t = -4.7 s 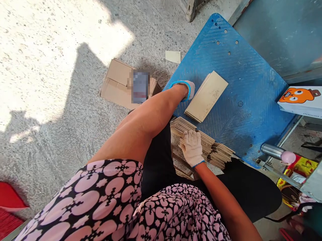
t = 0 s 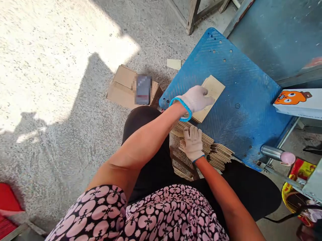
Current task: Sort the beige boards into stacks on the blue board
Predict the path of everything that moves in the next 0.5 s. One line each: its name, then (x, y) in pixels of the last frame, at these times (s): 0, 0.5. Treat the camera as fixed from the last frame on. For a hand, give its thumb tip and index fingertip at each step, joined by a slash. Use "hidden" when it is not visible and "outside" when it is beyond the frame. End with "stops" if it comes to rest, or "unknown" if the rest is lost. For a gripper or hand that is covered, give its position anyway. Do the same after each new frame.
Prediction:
left hand: (215, 101)/(209, 100) (217, 87)/(214, 86)

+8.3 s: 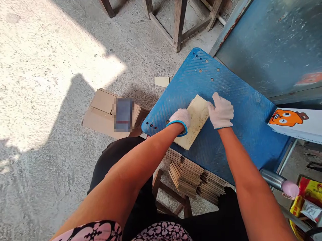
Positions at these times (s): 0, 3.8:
left hand: (185, 119)/(184, 116) (200, 130)/(196, 132)
right hand: (210, 103)/(214, 95) (203, 158)/(201, 156)

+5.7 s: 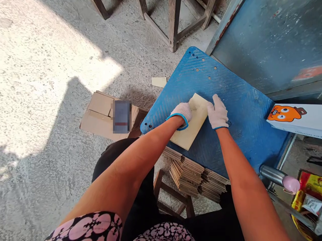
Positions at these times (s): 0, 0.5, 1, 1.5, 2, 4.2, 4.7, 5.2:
beige board: (192, 122) (192, 121) (187, 127) (187, 127) (187, 127) hidden hidden hidden
right hand: (208, 104)/(212, 96) (209, 105)/(213, 98) (174, 163)/(173, 154) (174, 168)/(175, 155) (168, 170)/(167, 167) (211, 102)/(210, 105) (199, 100)/(202, 96) (200, 100)/(202, 98)

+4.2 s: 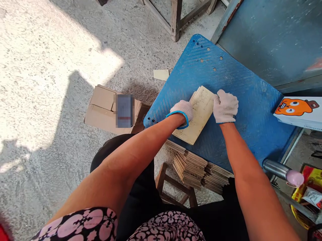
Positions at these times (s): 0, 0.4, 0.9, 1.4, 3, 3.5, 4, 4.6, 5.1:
beige board: hidden hidden hidden hidden hidden (199, 134) (197, 116) stops
right hand: (215, 96)/(215, 99) (203, 93)/(205, 90) (204, 94)/(206, 91) (188, 147)/(186, 140) (175, 157)/(173, 151) (228, 122)/(226, 117) (217, 94)/(215, 94) (219, 95)/(215, 94) (215, 96)/(211, 96)

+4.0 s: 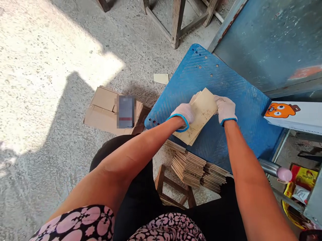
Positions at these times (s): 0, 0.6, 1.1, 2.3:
right hand: (215, 97)/(213, 97) (217, 98)/(213, 98) (212, 99)/(209, 99) (177, 155)/(179, 149)

